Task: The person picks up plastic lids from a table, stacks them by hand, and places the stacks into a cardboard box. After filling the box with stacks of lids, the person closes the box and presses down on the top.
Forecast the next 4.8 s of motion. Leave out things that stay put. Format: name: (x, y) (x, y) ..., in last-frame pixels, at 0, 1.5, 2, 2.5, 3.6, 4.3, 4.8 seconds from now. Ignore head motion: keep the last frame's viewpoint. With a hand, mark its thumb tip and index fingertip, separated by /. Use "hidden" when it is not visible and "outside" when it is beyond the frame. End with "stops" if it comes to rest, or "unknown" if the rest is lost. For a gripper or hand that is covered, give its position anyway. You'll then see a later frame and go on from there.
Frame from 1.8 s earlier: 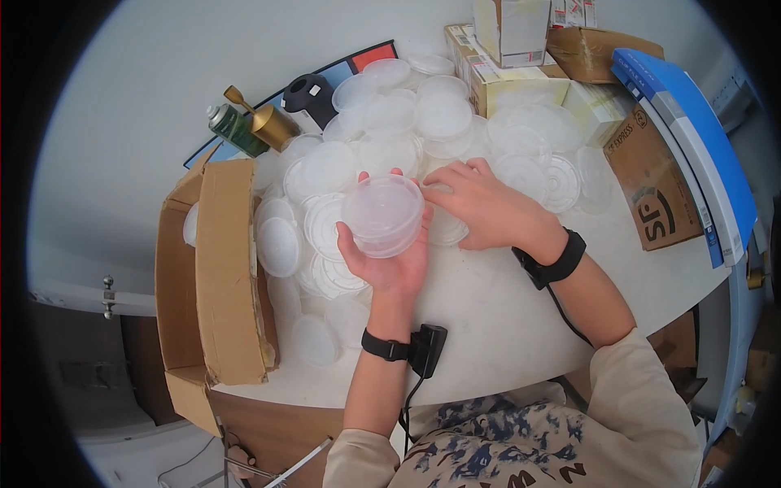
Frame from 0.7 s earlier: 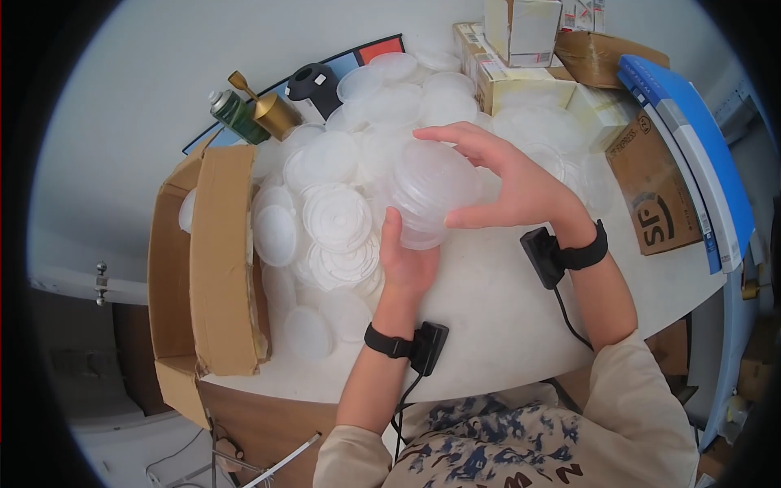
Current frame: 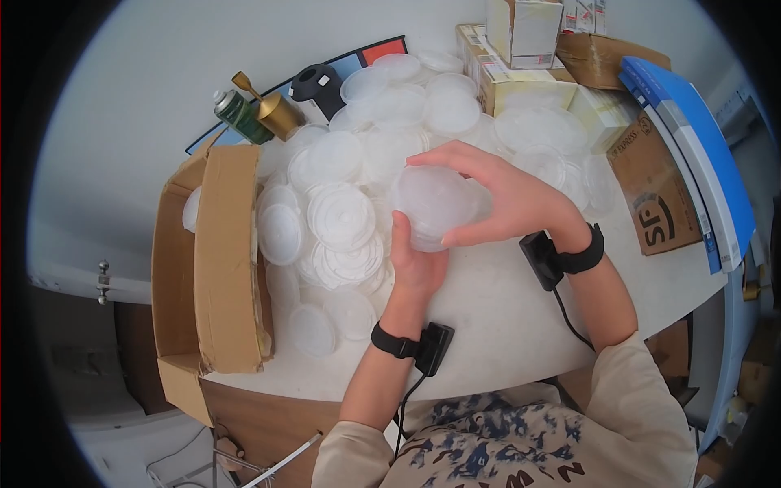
translucent round plastic lid: (437, 199) (427, 209) (426, 212) (428, 215) hidden hidden hidden
left hand: (381, 206)/(423, 171) (363, 205)/(415, 172) (353, 208)/(411, 165) (380, 202)/(414, 166) (382, 198)/(408, 167) unknown
right hand: (451, 237)/(416, 163) (441, 246)/(409, 181) (437, 257)/(410, 189) (441, 256)/(410, 176) (500, 211)/(464, 163) (477, 217)/(444, 162) (498, 212)/(456, 164)

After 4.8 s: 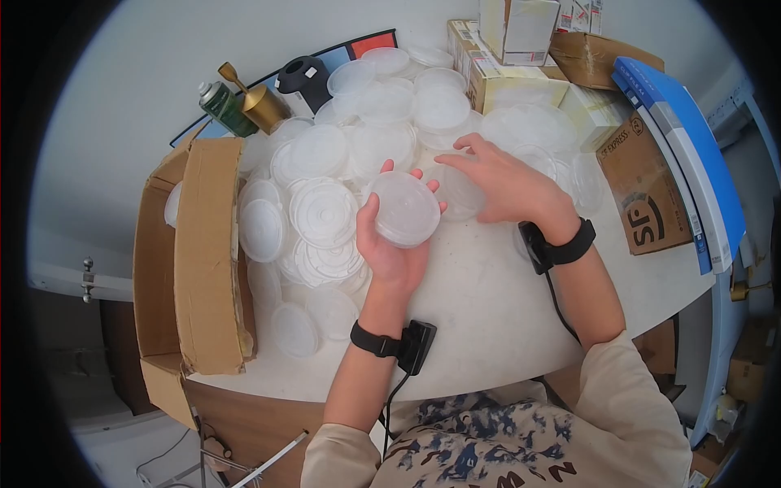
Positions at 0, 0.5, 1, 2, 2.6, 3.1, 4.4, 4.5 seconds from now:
stack of translucent plastic lids: (404, 209) (402, 209) (400, 209) (409, 209) (398, 210) (403, 209) (419, 210) (425, 212)
translucent round plastic lid: (458, 192) (458, 189) (452, 192) (430, 194) (426, 198) (467, 186) (471, 178) (466, 183)
left hand: (365, 192)/(393, 161) (360, 192)/(390, 161) (358, 193)/(386, 161) (377, 191)/(405, 158) (360, 192)/(400, 161) (363, 193)/(388, 162) (395, 189)/(401, 162) (408, 189)/(410, 162)
right hand: (485, 210)/(444, 160) (463, 218)/(440, 159) (457, 221)/(435, 165) (447, 235)/(406, 155) (439, 237)/(400, 154) (472, 225)/(446, 149) (478, 222)/(446, 147) (472, 223)/(436, 145)

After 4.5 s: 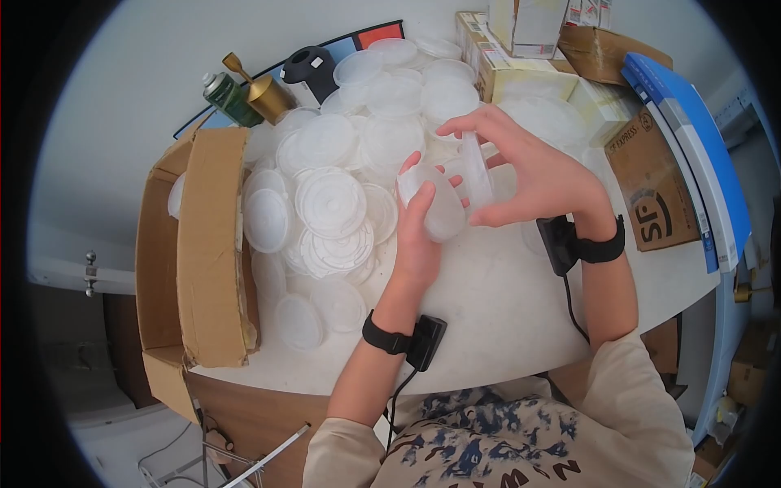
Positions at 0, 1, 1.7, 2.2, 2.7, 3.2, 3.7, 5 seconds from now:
translucent round plastic lid: (476, 173) (450, 188) (444, 197) (445, 198) (442, 195) (440, 202) (442, 205) hidden
left hand: (417, 179)/(419, 152) (412, 183)/(434, 155) (407, 181)/(437, 161) (408, 184)/(438, 163) (403, 184)/(438, 162) (397, 184)/(434, 164) (421, 187)/(447, 169) (402, 188)/(400, 154)
right hand: (482, 214)/(446, 135) (461, 231)/(422, 146) (456, 233)/(411, 167) (454, 237)/(411, 166) (456, 237)/(413, 160) (450, 245)/(405, 172) (450, 246)/(405, 177) (471, 190)/(450, 141)

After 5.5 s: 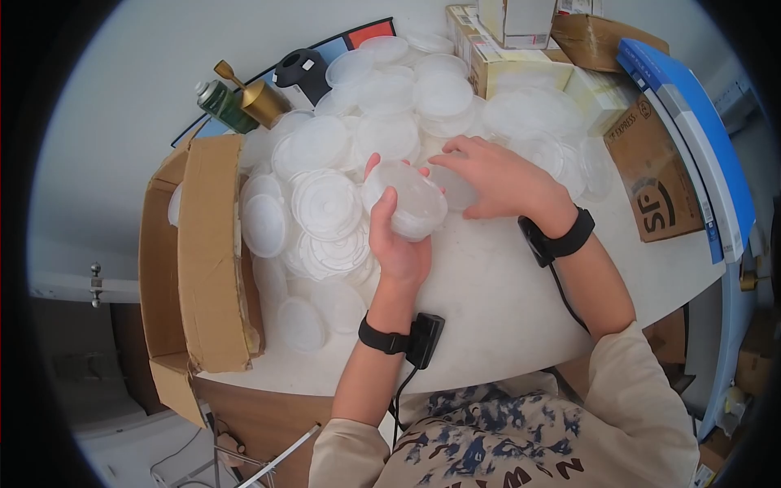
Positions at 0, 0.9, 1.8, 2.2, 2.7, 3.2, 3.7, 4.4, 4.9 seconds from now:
stack of translucent plastic lids: (405, 200) (399, 199) (402, 201) (414, 203) (414, 203) (411, 203) (415, 204) (421, 204) (424, 202)
translucent round plastic lid: (453, 185) (447, 192) (470, 149) (442, 182) (437, 187) (437, 188) (435, 192) (434, 197) hidden
left hand: (380, 186)/(378, 153) (370, 191)/(370, 154) (377, 191)/(371, 152) (394, 188)/(401, 148) (400, 187)/(410, 146) (399, 191)/(394, 151) (399, 188)/(408, 150) (401, 187)/(416, 155) (402, 184)/(425, 159)
right hand: (468, 209)/(438, 161) (459, 217)/(431, 167) (475, 178)/(450, 113) (459, 218)/(408, 145) (448, 226)/(404, 151) (452, 225)/(409, 147) (451, 232)/(406, 156) (451, 235)/(403, 162) (449, 238)/(407, 159)

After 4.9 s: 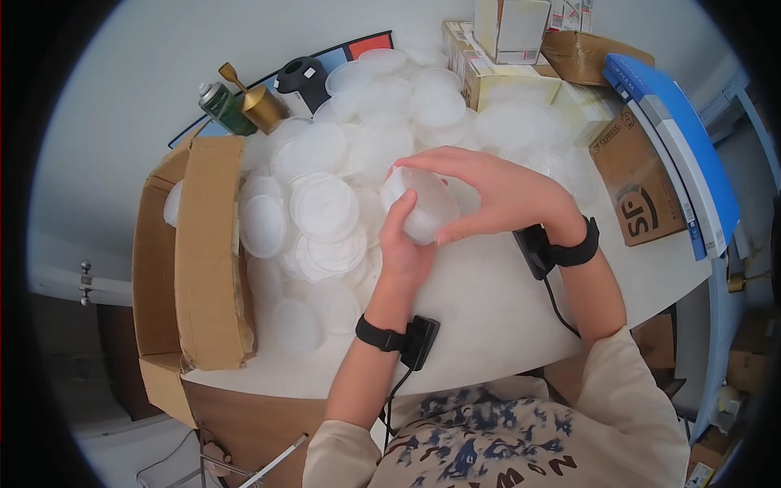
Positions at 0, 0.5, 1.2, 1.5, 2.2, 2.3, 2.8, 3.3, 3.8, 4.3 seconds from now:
stack of translucent plastic lids: (420, 205) (443, 210) (443, 204) (441, 206) (458, 213) stops
translucent round plastic lid: (526, 228) (526, 228) (511, 208) (479, 190) (477, 207) (477, 208) (474, 210) (488, 202) (475, 209) (470, 212)
left hand: (399, 188)/(420, 166) (435, 195)/(434, 164) (439, 191)/(442, 161) (442, 199)/(435, 158) (489, 249)/(442, 156) (489, 250)/(444, 158) (491, 250)/(442, 162) (488, 246)/(435, 160) (486, 246)/(439, 158) (491, 252)/(439, 161)
right hand: (443, 239)/(405, 164) (530, 257)/(528, 197) (515, 243)/(518, 172) (479, 216)/(481, 152) (485, 234)/(479, 175) (485, 237)/(479, 175) (484, 239)/(481, 177) (490, 230)/(487, 172) (483, 238)/(476, 181) (479, 238)/(469, 189)

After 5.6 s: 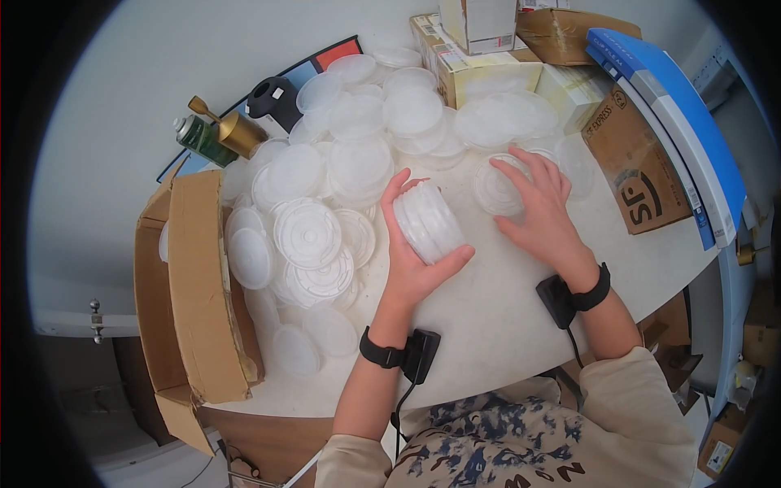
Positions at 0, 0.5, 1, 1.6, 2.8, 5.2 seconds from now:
translucent round plastic lid: (503, 185) (461, 212) (457, 220) (456, 221) hidden hidden
translucent round plastic lid: (542, 174) (542, 174) (542, 174) (542, 174) (543, 176) (521, 203)
left hand: (470, 250)/(404, 171) (477, 257)/(408, 170) (478, 263)/(412, 171) (480, 263)/(416, 172) (467, 254)/(402, 170) unknown
right hand: (507, 220)/(496, 165) (474, 247)/(465, 184) (471, 256)/(455, 196) (471, 257)/(452, 199) (528, 193)/(537, 140) (565, 197)/(567, 139)

